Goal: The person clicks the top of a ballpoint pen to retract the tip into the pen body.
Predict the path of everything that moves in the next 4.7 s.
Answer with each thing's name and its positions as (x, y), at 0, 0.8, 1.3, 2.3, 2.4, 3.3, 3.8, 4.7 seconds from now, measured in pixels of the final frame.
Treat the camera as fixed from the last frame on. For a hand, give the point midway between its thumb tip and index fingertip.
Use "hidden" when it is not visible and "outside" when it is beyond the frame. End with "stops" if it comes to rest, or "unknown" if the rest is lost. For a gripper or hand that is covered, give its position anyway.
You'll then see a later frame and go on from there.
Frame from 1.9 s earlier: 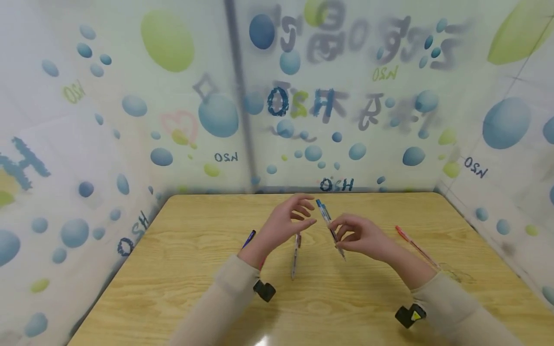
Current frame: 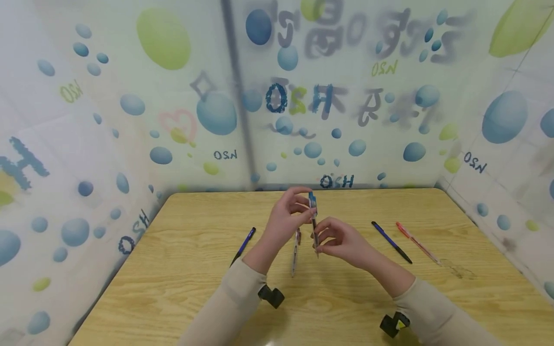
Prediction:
light blue click pen: (314, 225) (318, 229) (315, 226) (316, 223) (317, 223) (336, 209) (346, 218) (359, 234)
left hand: (309, 200) (310, 203) (308, 205) (304, 204) (302, 207) (281, 227) (265, 233) (246, 236)
right hand: (311, 241) (311, 243) (312, 243) (315, 246) (316, 247) (337, 240) (349, 243) (359, 247)

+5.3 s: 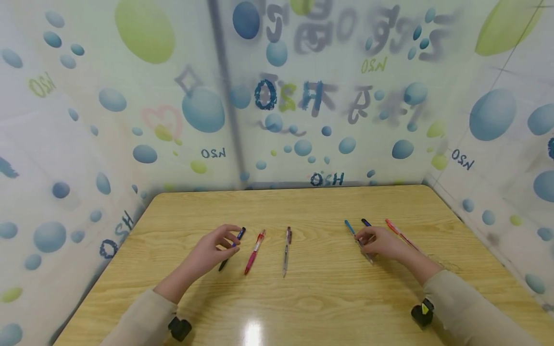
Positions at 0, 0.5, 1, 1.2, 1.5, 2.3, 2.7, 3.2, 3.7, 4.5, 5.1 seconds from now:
clear pen with maroon top: (287, 252) (287, 252) (287, 252) (287, 252) (287, 252) (287, 252) (288, 252) (287, 250) (287, 251) (293, 237) (296, 224)
left hand: (236, 239) (239, 238) (249, 234) (255, 232) (267, 234) (285, 252) (288, 257) (288, 259) (286, 257) (287, 244) (290, 230)
right hand: (353, 247) (357, 248) (358, 242) (354, 239) (346, 238) (331, 253) (329, 259) (328, 261) (327, 259) (318, 246) (312, 224)

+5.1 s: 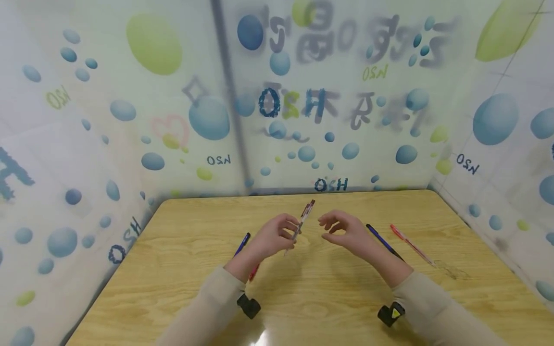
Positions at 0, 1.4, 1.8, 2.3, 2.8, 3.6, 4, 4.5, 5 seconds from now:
right hand: (316, 228) (307, 203) (305, 204) (303, 207) (303, 206) (304, 209) (304, 209) (305, 208) (317, 226)

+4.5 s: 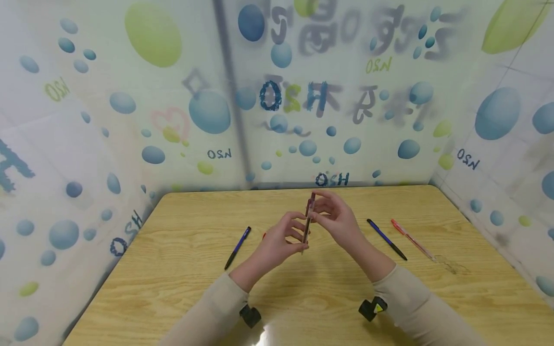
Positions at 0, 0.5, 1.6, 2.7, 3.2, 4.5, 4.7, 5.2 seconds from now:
clear pen with maroon top: (307, 223) (300, 224) (296, 243) (294, 248) stops
red click pen with grip: (264, 235) (264, 235) (264, 235) (264, 235) (264, 235) (261, 253) stops
left hand: (303, 232) (300, 231) (296, 248) (293, 251) (284, 245) (262, 258) stops
right hand: (306, 203) (318, 221) (325, 260) (326, 264) (318, 252) (301, 257) stops

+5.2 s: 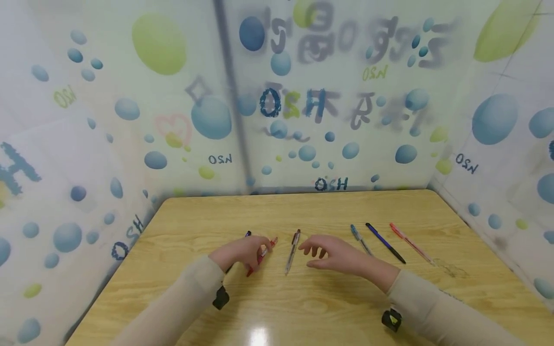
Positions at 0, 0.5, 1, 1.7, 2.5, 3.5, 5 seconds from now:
red click pen with grip: (262, 256) (271, 247) (277, 234) (290, 225) (302, 221) stops
left hand: (259, 262) (268, 252) (274, 240) (286, 231) (298, 227) (300, 228) (300, 231)
right hand: (299, 256) (301, 245) (303, 234) (302, 213) (303, 201) stops

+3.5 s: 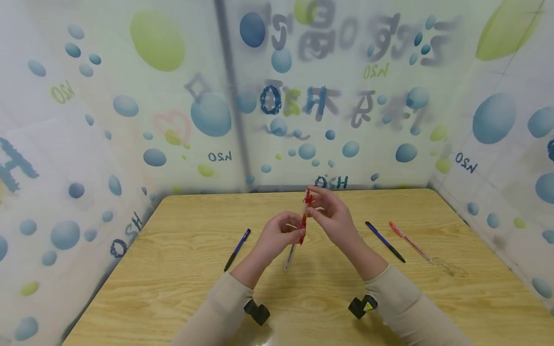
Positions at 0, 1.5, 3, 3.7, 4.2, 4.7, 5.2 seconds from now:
red click pen with grip: (305, 218) (305, 222) (284, 228) (267, 240) (263, 247) stops
left hand: (300, 226) (300, 230) (280, 231) (266, 247) (261, 256) stops
right hand: (303, 199) (304, 203) (307, 223) (313, 240) (316, 253) (319, 264) (321, 263)

